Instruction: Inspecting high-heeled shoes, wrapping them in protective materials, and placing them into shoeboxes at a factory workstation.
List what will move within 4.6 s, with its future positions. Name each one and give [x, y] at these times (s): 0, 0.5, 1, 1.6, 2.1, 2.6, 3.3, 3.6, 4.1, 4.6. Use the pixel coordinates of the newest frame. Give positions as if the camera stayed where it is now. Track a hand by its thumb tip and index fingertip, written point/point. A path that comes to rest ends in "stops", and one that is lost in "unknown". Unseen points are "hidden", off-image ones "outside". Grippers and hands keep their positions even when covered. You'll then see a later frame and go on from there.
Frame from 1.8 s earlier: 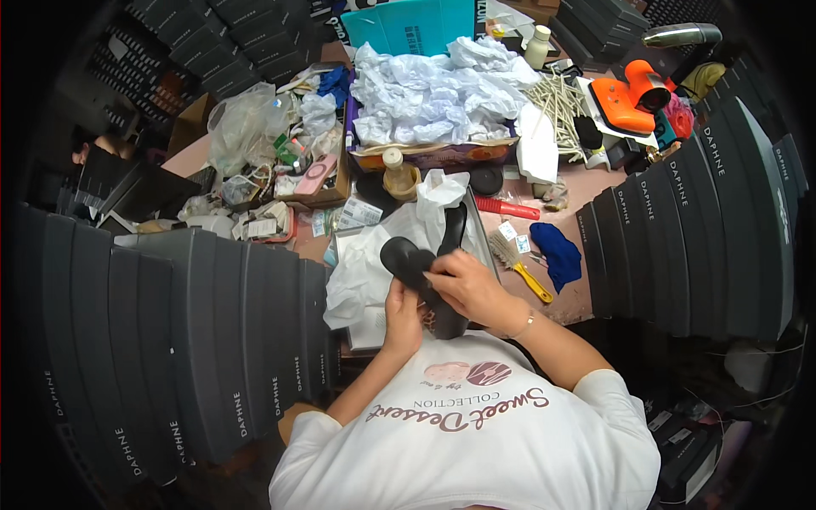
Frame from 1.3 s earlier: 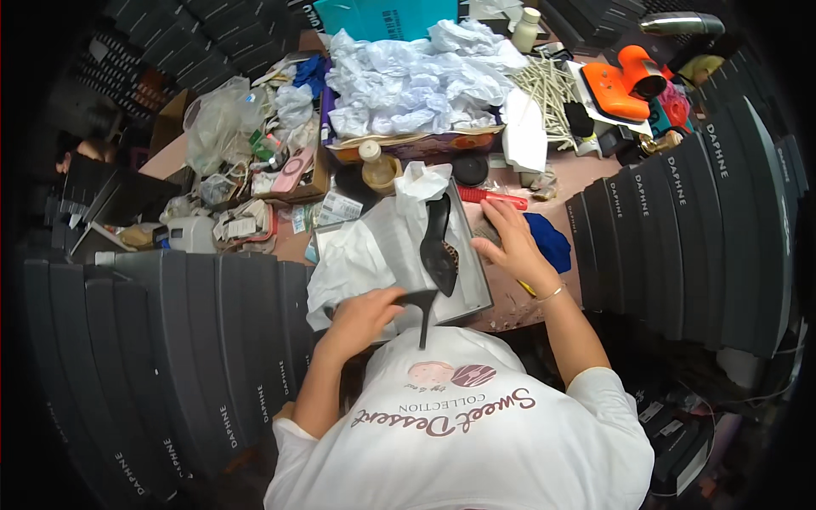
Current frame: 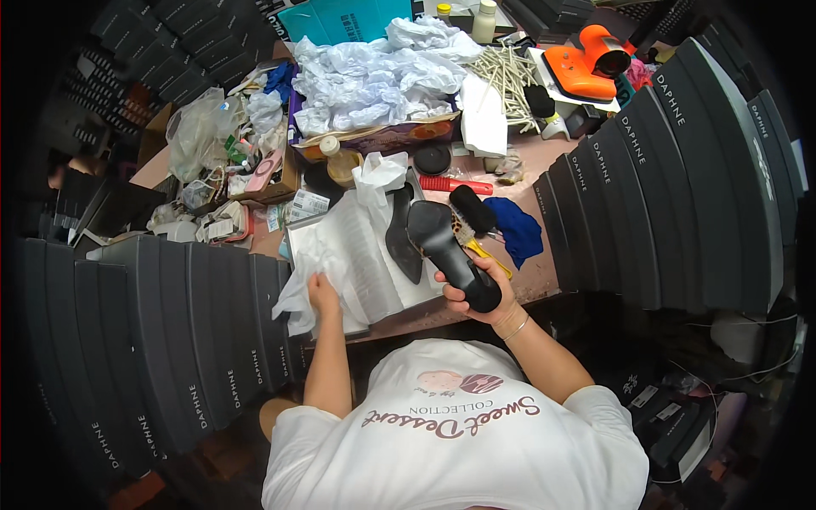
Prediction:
black high-heeled shoe with leopard trim: [450, 255] [448, 261] [399, 284] [424, 303] [471, 290] [490, 289] hidden hidden hidden hidden
black high-heeled shoe with leopard trim: [402, 237] [402, 237] [402, 237] [402, 237] [402, 237] [402, 237] [402, 237] [406, 227] [402, 297] [493, 247]
white dust bag: [310, 287] [347, 238] [331, 234] [365, 263] [472, 228] [478, 243] [514, 249] [528, 229] [534, 227] [534, 227]
white dust bag: [377, 181] [377, 181] [377, 181] [377, 181] [377, 181] [377, 181] [377, 181] [377, 181] [377, 181] [429, 161]
left hand: [322, 274]/[317, 271] [323, 246]/[318, 242] [326, 263]/[328, 261] [327, 302]/[322, 290] [446, 271]/[449, 261] [447, 241]/[452, 225] [514, 333]/[531, 308] [414, 239]/[394, 222] [417, 269]/[427, 261] [400, 181]/[398, 183]
right hand: [479, 256]/[441, 253] [491, 273]/[447, 274] [420, 309]/[405, 289] [425, 284]/[408, 278] [475, 277]/[471, 261] [503, 277]/[491, 269] [513, 260]/[513, 248] [525, 256]/[531, 241] [452, 292]/[424, 259] [514, 317]/[503, 265]

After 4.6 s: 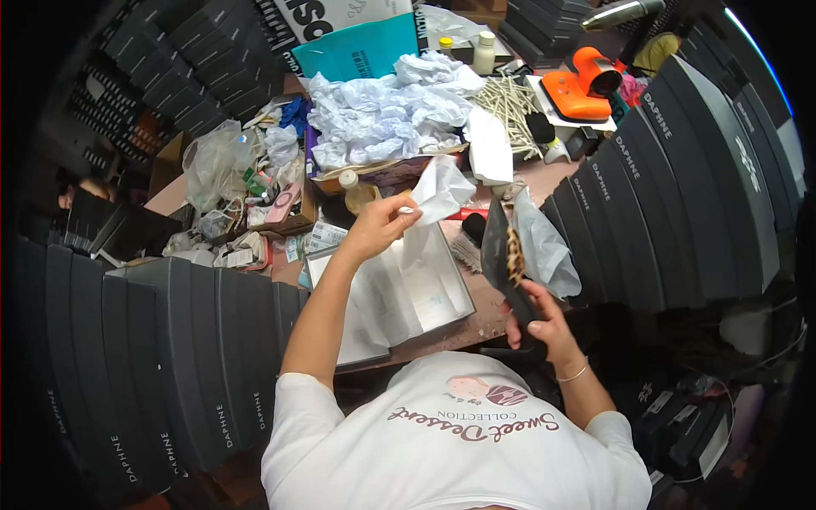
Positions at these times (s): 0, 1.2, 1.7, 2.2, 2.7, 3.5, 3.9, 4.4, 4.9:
black high-heeled shoe with leopard trim: [506, 265] [500, 314] hidden hidden hidden hidden hidden hidden hidden
white dust bag: [440, 191] [451, 255] [485, 282] [427, 252] [513, 282] [496, 265] [446, 278] [393, 264] [404, 266]
tissue paper sheet: [383, 296] [383, 296] [383, 296] [383, 296] [383, 282] [403, 266] [403, 265] [430, 261] [430, 261]
left hand: [415, 211]/[412, 213] [472, 305]/[486, 281] [492, 366]/[509, 340] [414, 303]/[374, 275] [454, 287]/[447, 290] [467, 277]/[460, 273] [481, 268]/[485, 263] [371, 310]/[350, 301] [373, 309]/[371, 303]
right hand: [529, 330]/[515, 283] [508, 284]/[479, 280] [481, 291]/[469, 273] [465, 298]/[470, 268] [512, 301]/[513, 282] [499, 280]/[502, 263] [471, 299]/[467, 273] [422, 280]/[424, 269] [424, 289]/[432, 278]

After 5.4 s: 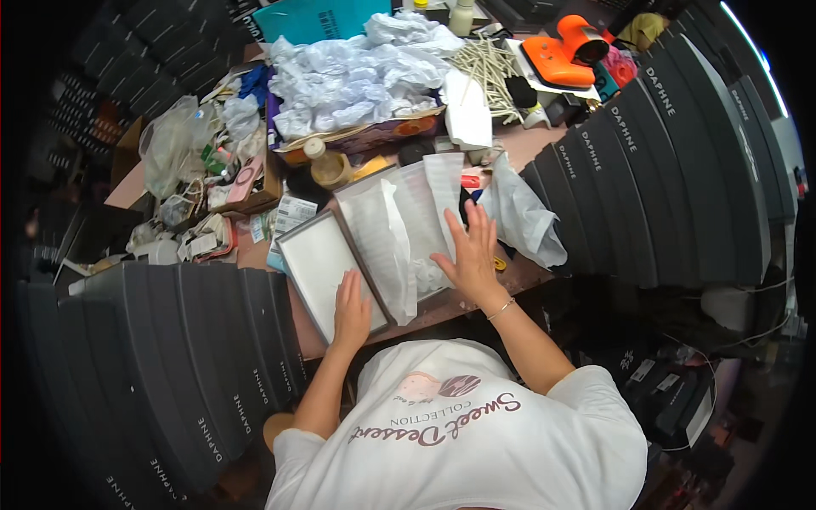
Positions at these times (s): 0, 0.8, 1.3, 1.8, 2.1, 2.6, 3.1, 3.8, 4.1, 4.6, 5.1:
white dust bag: [524, 214] [531, 211] [402, 282] [399, 217] [402, 229] hidden hidden hidden hidden hidden hidden
tissue paper sheet: [408, 229] [449, 214] [452, 212] [452, 212] [447, 205] [385, 232] hidden hidden hidden hidden hidden
dark gray shoebox: [395, 242] [395, 242] [395, 242] [395, 242] [395, 242] [395, 242] [395, 242] [370, 258] [416, 301] [479, 459] outside
dark gray shoebox lid: [328, 277] [328, 277] [328, 277] [328, 277] [328, 280] [284, 296] [364, 247] [393, 259] [450, 319] [520, 474] outside
left hand: [375, 291]/[363, 270] [442, 217]/[444, 207] [382, 301]/[373, 263] [410, 245]/[397, 234] [384, 308]/[375, 301] [322, 354]/[322, 361] [346, 315]/[360, 301] [352, 281]/[357, 281] [367, 294]/[388, 299] [438, 339]/[433, 330] [450, 358]/[445, 350]
right hand: [436, 254]/[444, 216] [562, 179]/[555, 171] [456, 335]/[431, 322] [414, 258]/[424, 224] [475, 259]/[479, 240] [382, 260]/[359, 231] [415, 220]/[402, 215] [395, 255]/[410, 242] [447, 348]/[478, 305] [493, 481]/[487, 468] outside

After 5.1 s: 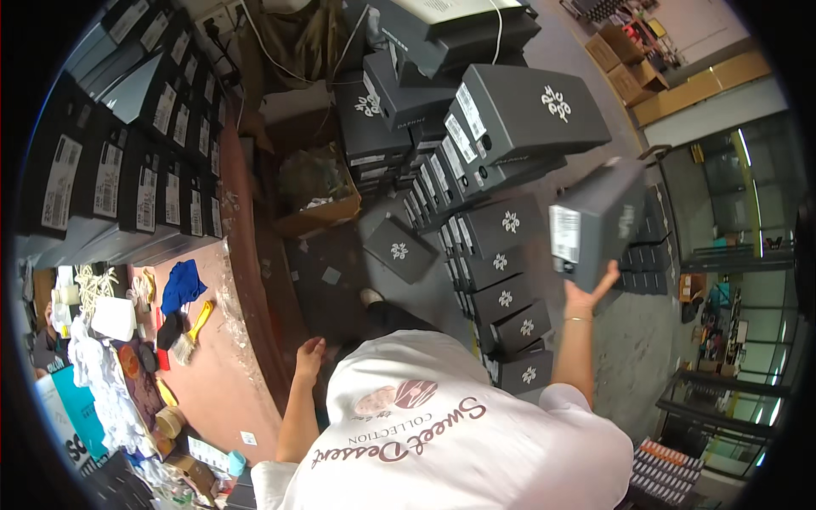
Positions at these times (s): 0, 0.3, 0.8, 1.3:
dark gray shoebox: [574, 240] [576, 141] [523, 131] [508, 124]
dark gray shoebox lid: [604, 217] [625, 116] [569, 111] [555, 102]
left hand: [323, 339]/[321, 338] [314, 338]/[313, 335] [307, 393]/[309, 392] [304, 399]/[307, 395]
right hand: [615, 259]/[601, 244] [647, 155]/[626, 140] [535, 127]/[541, 92] [309, 231]/[298, 210]

